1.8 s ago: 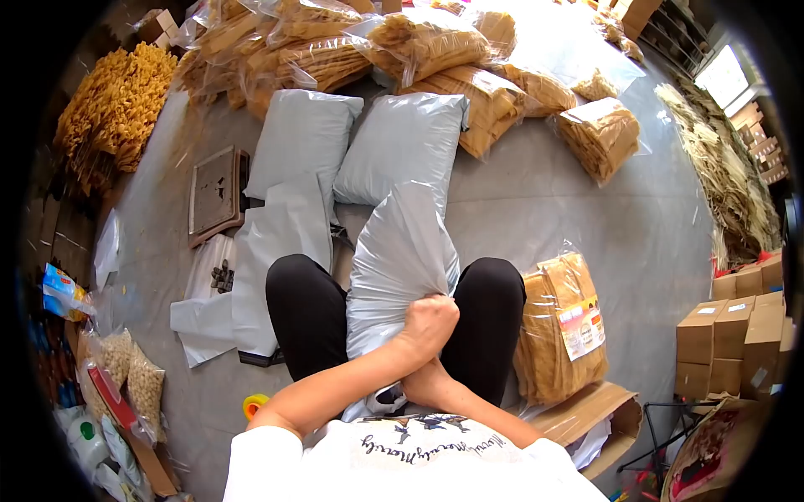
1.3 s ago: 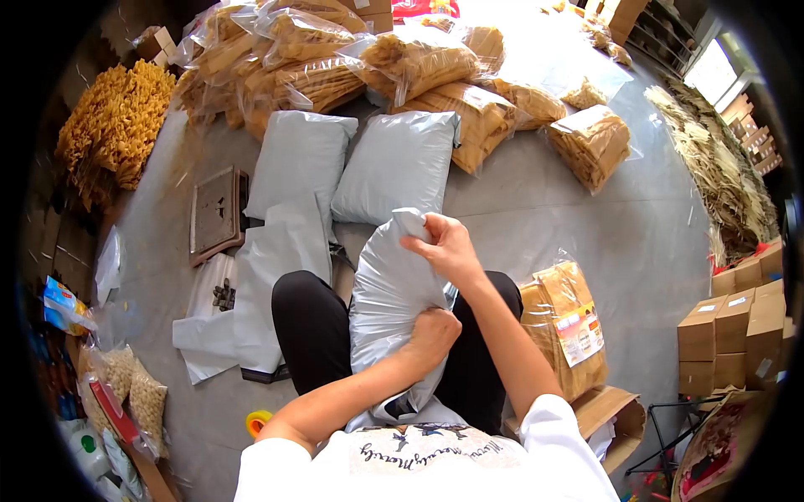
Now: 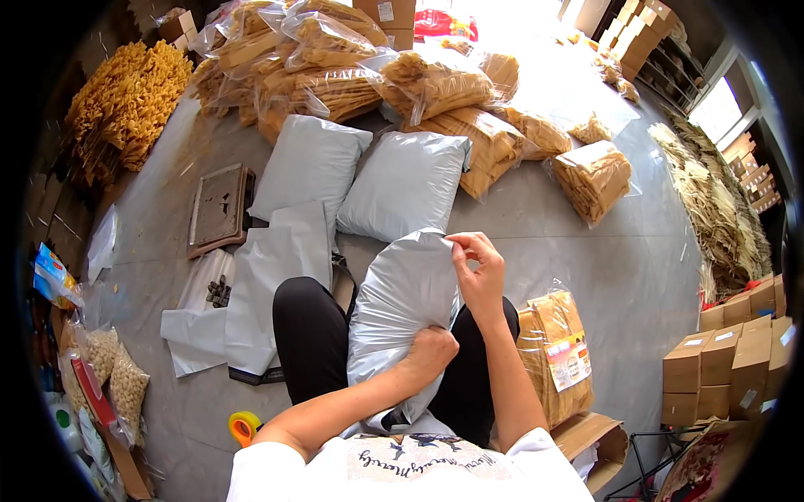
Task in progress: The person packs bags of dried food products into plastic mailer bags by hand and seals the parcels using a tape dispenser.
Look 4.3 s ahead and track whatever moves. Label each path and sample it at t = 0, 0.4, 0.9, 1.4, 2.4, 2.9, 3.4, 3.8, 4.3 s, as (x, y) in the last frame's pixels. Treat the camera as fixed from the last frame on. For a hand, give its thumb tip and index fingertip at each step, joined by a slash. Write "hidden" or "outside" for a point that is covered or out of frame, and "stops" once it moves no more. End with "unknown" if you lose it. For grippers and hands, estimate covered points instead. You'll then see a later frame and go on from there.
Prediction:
thin clear adhesive liner strip: hidden hidden (447, 260) (474, 268) (456, 251) (459, 261) hidden hidden hidden
right hand: (456, 243)/(451, 237) (429, 253)/(430, 245) (448, 256)/(448, 262) (478, 254)/(478, 253) (471, 235)/(463, 240) (433, 262)/(469, 242) (447, 266)/(455, 271) (456, 272)/(454, 257) (411, 400)/(415, 374)

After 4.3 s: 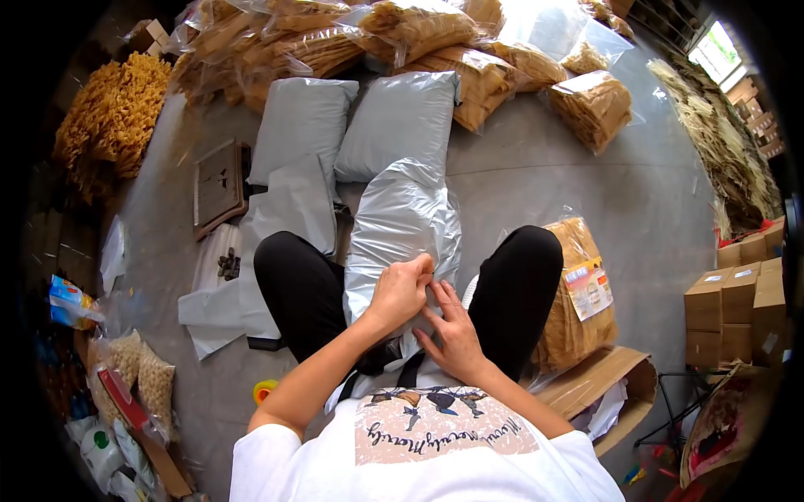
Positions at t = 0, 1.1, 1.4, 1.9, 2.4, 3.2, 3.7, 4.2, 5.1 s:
filled gray plastic mailer bag: (400, 248) (391, 256) (397, 256) (392, 257) (392, 257) (396, 256) (412, 252) (412, 247) (416, 233)
thin clear adhesive liner strip: hidden hidden hidden hidden (435, 242) (493, 347) (674, 419) hidden hidden
left hand: (428, 275)/(424, 272) (409, 340)/(405, 340) (413, 348)/(406, 348) (422, 344)/(418, 344) (420, 334)/(422, 331) (422, 334)/(427, 326) (444, 341)/(458, 322) (462, 279)/(474, 251) (446, 312)/(431, 262)
right hand: (421, 333)/(422, 303) (398, 342)/(388, 301) (403, 357)/(387, 343) (427, 339)/(415, 320) (444, 236)/(439, 222) (559, 318)/(547, 336) (705, 444)/(698, 439) (573, 322)/(578, 298) (462, 228)/(467, 207)

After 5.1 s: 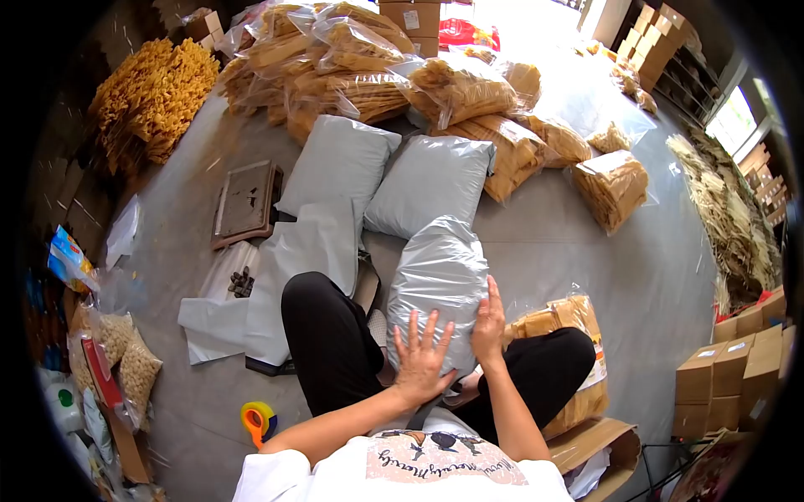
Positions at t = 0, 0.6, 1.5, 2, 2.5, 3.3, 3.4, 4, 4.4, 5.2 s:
filled gray plastic mailer bag: (437, 295) (431, 307) (414, 222) (423, 218) (415, 234) stops
gray plastic mailer bag with black lining: (299, 264) (299, 264) (299, 264) (299, 264) (306, 292) (305, 274) (304, 271) (288, 253) (287, 254) (290, 194)
left hand: (457, 372)/(452, 325) (399, 298)/(387, 301) (434, 242)/(380, 249) (390, 229)/(357, 195) (327, 359)/(327, 364) (317, 360)/(318, 361) (319, 361)/(319, 362) (323, 313)/(320, 310) (303, 310)/(298, 301) (247, 260)/(247, 246)
right hand: (484, 299)/(491, 279) (473, 285)/(473, 275) (450, 245)/(457, 219) (461, 242)/(462, 219) (373, 282)/(354, 276) (332, 302)/(333, 297) (334, 294)/(335, 289) (325, 236)/(331, 236) (316, 232)/(314, 231) (366, 125)/(367, 131)

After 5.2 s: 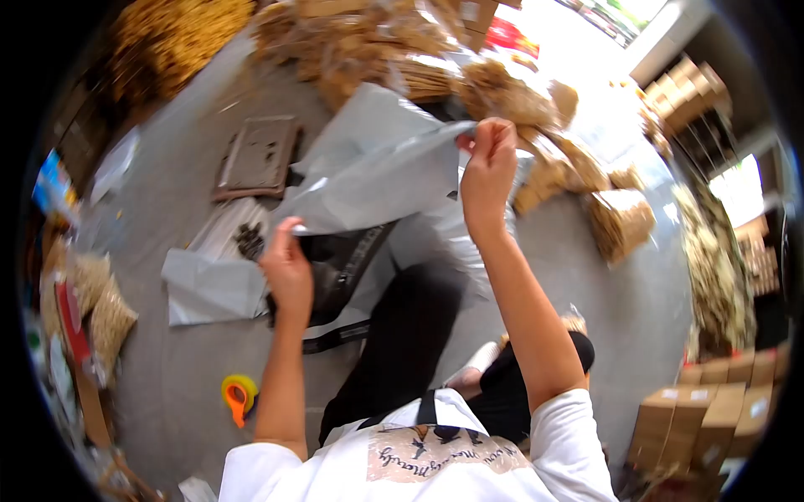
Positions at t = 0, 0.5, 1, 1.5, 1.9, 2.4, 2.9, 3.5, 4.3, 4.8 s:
gray plastic mailer bag with black lining: (371, 169) (574, 283) (549, 312) (529, 305) (534, 307) (561, 207) (692, 171) (697, 368) (691, 330) (643, 293)
labeled clear bag of dried tofu strips: (555, 335) (555, 335) (555, 381) (546, 375) (581, 353) (628, 358) (532, 341) (581, 379) stops
left hand: (290, 233)/(295, 216) (500, 307)/(528, 299) (503, 293)/(503, 290) (467, 296)/(474, 288) (498, 250)/(508, 243) (548, 79)/(546, 65) (748, 207)/(761, 192) (695, 328)/(699, 310) (714, 292)/(718, 278) (527, 161)/(525, 165)
right hand: (485, 124)/(481, 130) (635, 300)/(628, 302) (527, 422)/(551, 433) (514, 438)/(516, 437) (608, 379)/(606, 380) (684, 400)/(686, 395) (453, 490)/(441, 476) (668, 380)/(718, 361) (692, 330)/(716, 303) (682, 361)/(676, 357)

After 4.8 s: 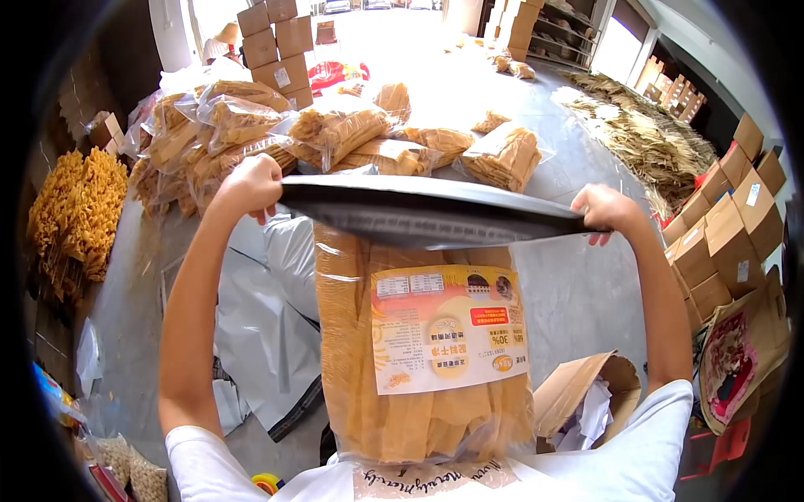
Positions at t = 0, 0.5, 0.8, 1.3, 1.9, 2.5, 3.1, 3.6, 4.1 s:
gray plastic mailer bag with black lining: (427, 207) (443, 167) (451, 182) (449, 182) (478, 179) (470, 201) (480, 207) (484, 244) (497, 235)
left hand: (271, 194)/(274, 197) (328, 148)/(334, 142) (360, 181)/(362, 177) (354, 194)/(359, 198) (377, 190)/(367, 195) (369, 237)/(366, 235) (375, 256)/(377, 254) (371, 313)/(371, 306) (374, 285)/(384, 263)
right hand: (588, 226)/(578, 229) (551, 185)/(544, 177) (546, 202)/(543, 193) (542, 218)/(536, 218) (568, 225)/(561, 222) (563, 245)/(562, 227) (569, 295)/(563, 288) (573, 318)/(573, 302) (583, 273)/(579, 260)

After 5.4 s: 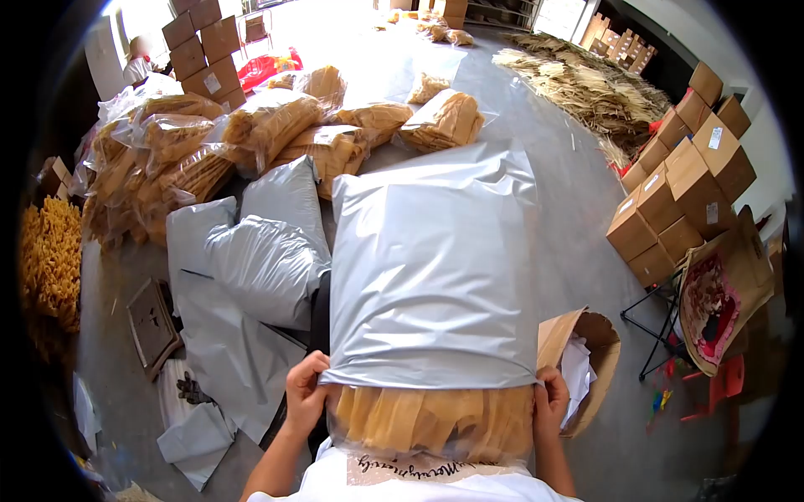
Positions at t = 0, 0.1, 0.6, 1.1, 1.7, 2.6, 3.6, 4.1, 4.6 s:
gray plastic mailer bag with black lining: (433, 270) (427, 286) (438, 295) (421, 303) (411, 334) (409, 325) (406, 319) (404, 313) (398, 322)
labeled clear bag of dried tofu strips: (431, 414) (423, 426) (447, 362) (414, 318) (398, 337) (399, 343) (401, 333) (406, 313) (415, 325)
left hand: (336, 379)/(329, 379) (332, 392)/(327, 395) (356, 320)/(355, 324) (346, 215)/(345, 213) (426, 257)/(423, 248) (420, 239)/(427, 232) (382, 243)/(381, 221) (377, 385)/(357, 392) (393, 419)/(390, 425)
right hand: (535, 383)/(536, 385) (531, 399)/(533, 401) (538, 330)/(539, 340) (519, 322)/(521, 332) (437, 400)/(439, 394) (394, 264)/(390, 257) (395, 265)/(396, 258) (425, 405)/(410, 388) (424, 415)/(411, 413)

